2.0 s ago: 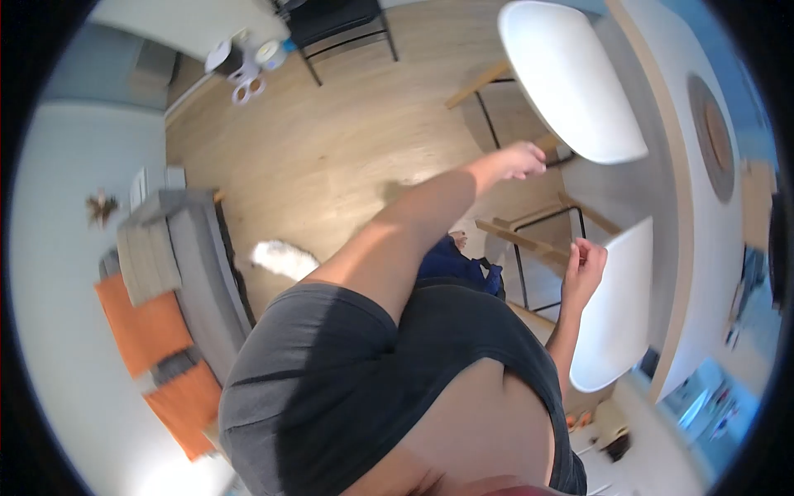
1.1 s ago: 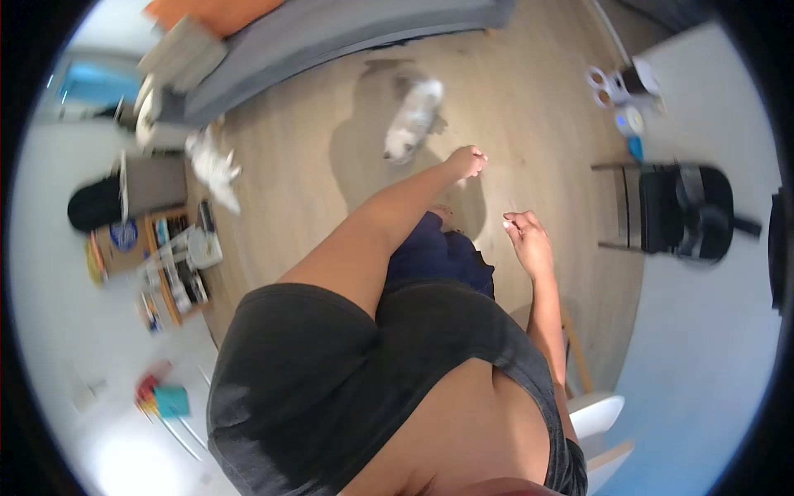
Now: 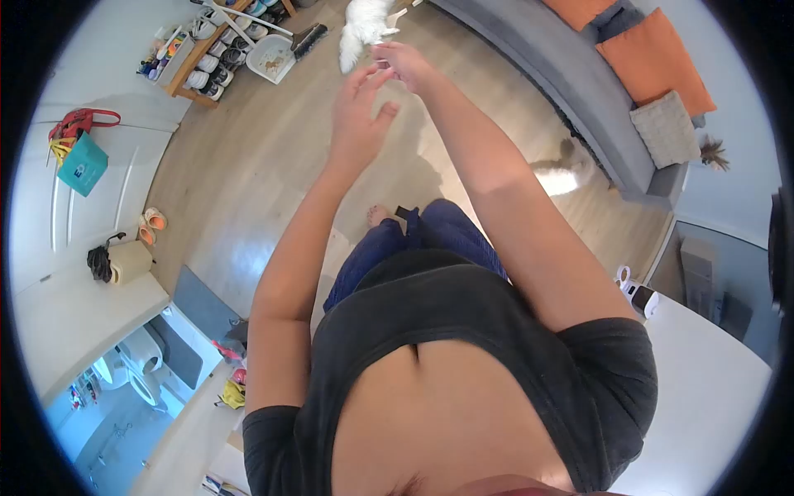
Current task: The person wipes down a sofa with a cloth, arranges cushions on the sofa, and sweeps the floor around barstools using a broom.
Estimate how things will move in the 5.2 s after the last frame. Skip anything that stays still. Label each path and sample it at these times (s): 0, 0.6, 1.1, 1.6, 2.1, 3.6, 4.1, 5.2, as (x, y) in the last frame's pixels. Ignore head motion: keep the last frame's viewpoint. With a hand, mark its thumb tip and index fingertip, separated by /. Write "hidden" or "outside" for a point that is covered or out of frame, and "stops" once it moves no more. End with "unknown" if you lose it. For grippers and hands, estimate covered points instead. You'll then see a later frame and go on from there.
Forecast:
broom with white handle and dark brush head: (258, 20) (258, 20) (258, 20) (250, 26) (279, 10) (451, 196) (519, 251) (619, 250)
left hand: (398, 102)/(392, 73) outside outside (199, 2)/(195, 1) outside (496, 105)/(497, 103) (579, 193)/(575, 189) (641, 236)/(637, 233)
right hand: (372, 47)/(369, 50) (291, 3)/(292, 5) outside outside outside (435, 167)/(443, 172) (528, 261)/(534, 268) (649, 267)/(647, 268)

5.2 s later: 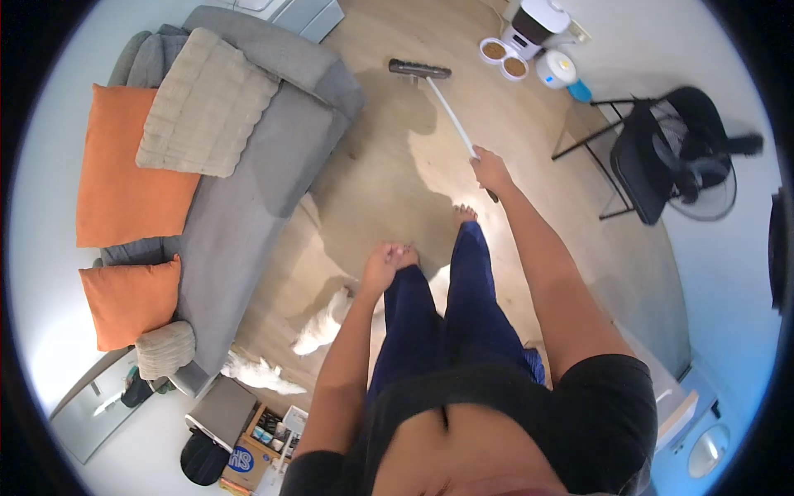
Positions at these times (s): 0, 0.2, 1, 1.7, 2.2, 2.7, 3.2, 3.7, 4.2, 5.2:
broom with white handle and dark brush head: (452, 119) (438, 65) (431, 44) (483, 133) (457, 29) (448, 8) outside (478, 16) outside outside
left hand: (401, 250)/(398, 248) (412, 226)/(411, 228) (336, 67)/(318, 54) (339, 69)/(314, 58) (340, 70)/(314, 59) (344, 61)/(315, 56) stops
right hand: (473, 163)/(475, 151) (456, 94)/(456, 89) (469, 78)/(464, 69) (546, 174)/(535, 160) (499, 66)/(496, 57) (478, 36)/(476, 30) (515, 10)/(510, 5) (522, 33)/(517, 33) outside outside

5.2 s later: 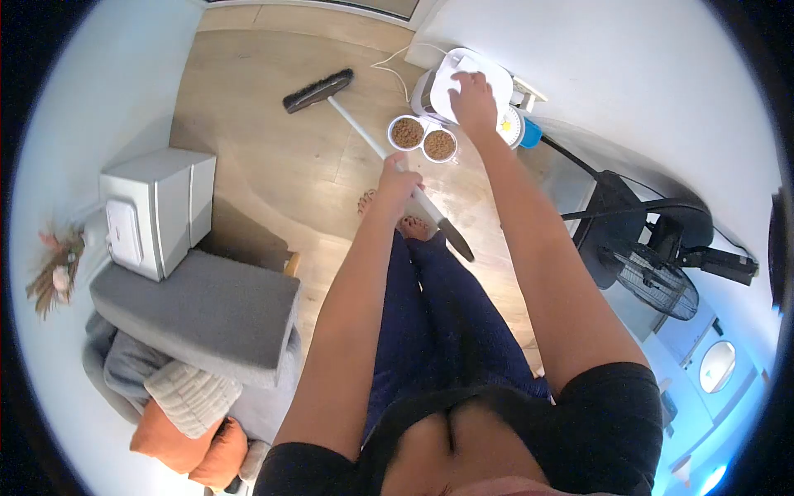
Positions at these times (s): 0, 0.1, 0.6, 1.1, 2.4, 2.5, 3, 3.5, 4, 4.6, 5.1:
broom with white handle and dark brush head: (368, 141) (379, 137) (419, 130) (425, 132) (387, 106) (395, 95) (375, 225) (300, 149) (305, 280) (179, 101) (180, 150)
left hand: (418, 181)/(400, 155) (430, 178)/(413, 153) (464, 153)/(444, 138) (467, 154)/(448, 140) (408, 159)/(397, 154) (398, 162)/(394, 160) (322, 232)/(322, 224) (241, 324)/(239, 321) (238, 327)/(234, 324) (228, 281)/(224, 279) (217, 271)/(209, 269)
right hand: (450, 92)/(452, 79) (459, 76)/(456, 59) (513, 97)/(514, 76) (510, 105)/(515, 102) (457, 175)/(450, 149) (452, 161)/(445, 136) (426, 275)/(421, 249) (345, 186)/(343, 164) (365, 311)/(362, 288) (203, 118)/(209, 120) (207, 153)/(203, 141)

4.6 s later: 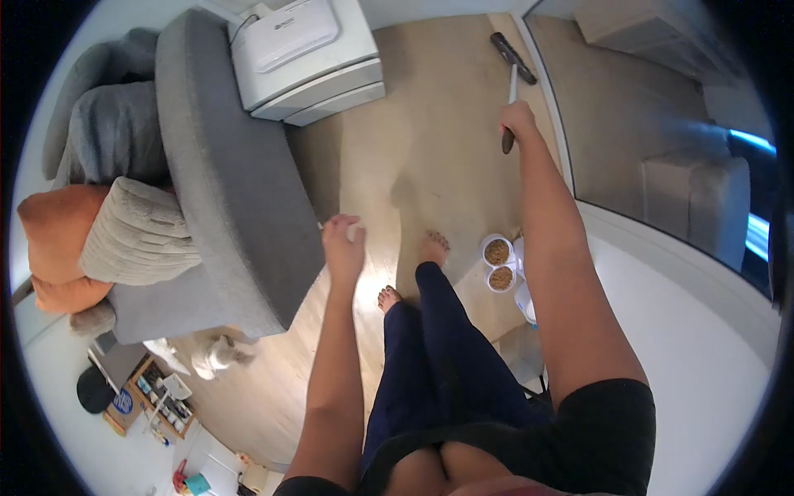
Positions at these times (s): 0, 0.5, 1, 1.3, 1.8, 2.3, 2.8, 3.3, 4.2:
broom with white handle and dark brush head: (512, 87) (455, 96) (461, 123) (463, 123) (448, 190) (346, 242) (388, 308) (445, 338) (412, 372)
left hand: (360, 229)/(355, 221) (370, 214)/(363, 202) (341, 72)/(327, 49) (341, 71)/(334, 66) (355, 254)/(352, 256) (333, 342)/(330, 343) (352, 361)/(348, 361) (364, 377)/(362, 378) (328, 402)/(326, 401)
right hand: (501, 119)/(503, 128) (473, 137)/(473, 123) (486, 184)/(488, 163) (489, 185)/(491, 164) (471, 256)/(474, 233) (362, 290)/(367, 271) (432, 358)/(424, 339) (459, 376)/(462, 360) (407, 402)/(414, 391)

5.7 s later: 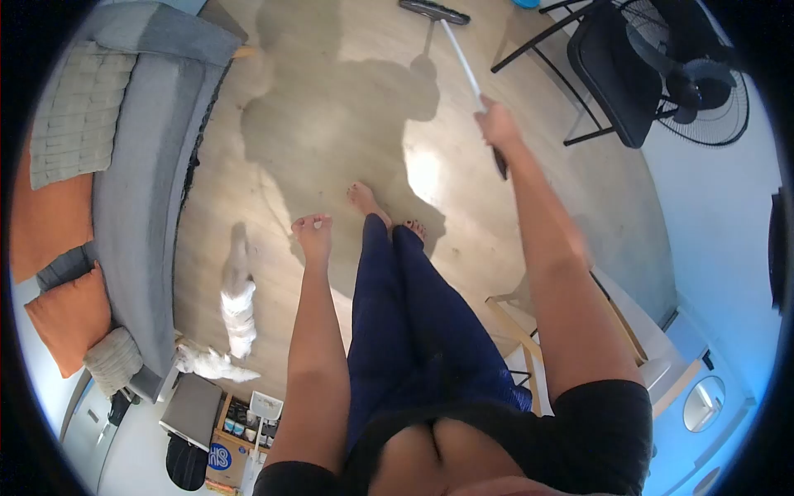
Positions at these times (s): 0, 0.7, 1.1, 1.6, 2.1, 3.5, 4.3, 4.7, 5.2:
broom with white handle and dark brush head: (464, 67) (489, 105) (363, 255) (275, 211) (253, 287) (263, 390) (216, 324) (209, 299) (214, 163)
left hand: (329, 216)/(321, 216) (338, 241)/(333, 240) (328, 274)/(325, 272) (288, 319)/(289, 318) (275, 347)/(277, 344) (281, 363)/(285, 360) (257, 346)/(263, 343) (242, 339)/(245, 337) (237, 272)/(226, 269)
right hand: (479, 125)/(480, 104) (497, 165)/(502, 145) (414, 301)/(412, 272) (308, 253)/(308, 236) (292, 319)/(285, 300) (285, 410)/(283, 394) (238, 345)/(232, 327) (238, 329)/(231, 311) (229, 175)/(226, 163)

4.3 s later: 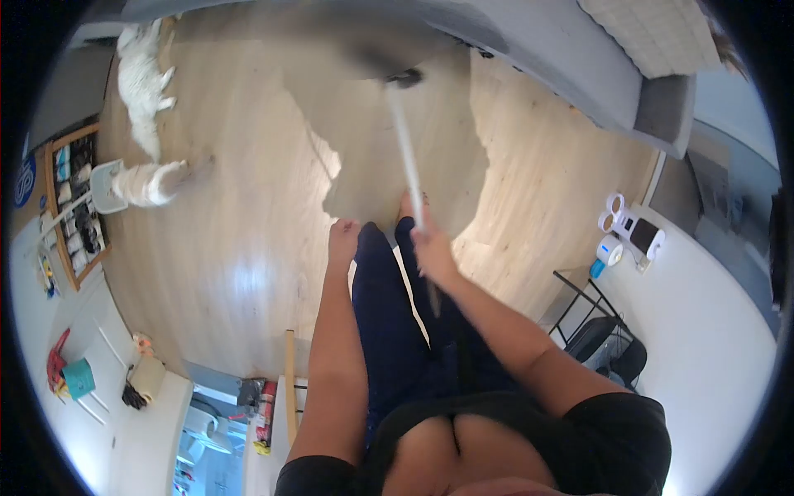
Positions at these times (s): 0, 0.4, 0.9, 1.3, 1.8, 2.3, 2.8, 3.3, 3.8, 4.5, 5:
broom with white handle and dark brush head: (409, 167) (445, 151) (506, 92) (464, 80) (490, 91) (428, 47) (372, 59) (383, 33) (299, 12) (264, 16) (315, 35)
left hand: (358, 222)/(356, 223) (325, 175)/(321, 175) (368, 115)/(366, 97) (368, 98)/(364, 71) (364, 91)/(344, 65) (355, 88)/(338, 63) (355, 88)/(337, 64) (334, 101)/(324, 75) (333, 101)/(324, 75) (329, 97)/(324, 76) (334, 103)/(323, 76)
right hand: (418, 229)/(428, 206) (448, 228)/(461, 208) (491, 106)/(502, 103) (456, 111)/(466, 100) (482, 134)/(491, 124) (430, 26)/(435, 29) (393, 115)/(396, 98) (378, 53)/(389, 42) (305, 30)/(309, 17) (268, 29)/(272, 21) (376, 60)/(366, 48)

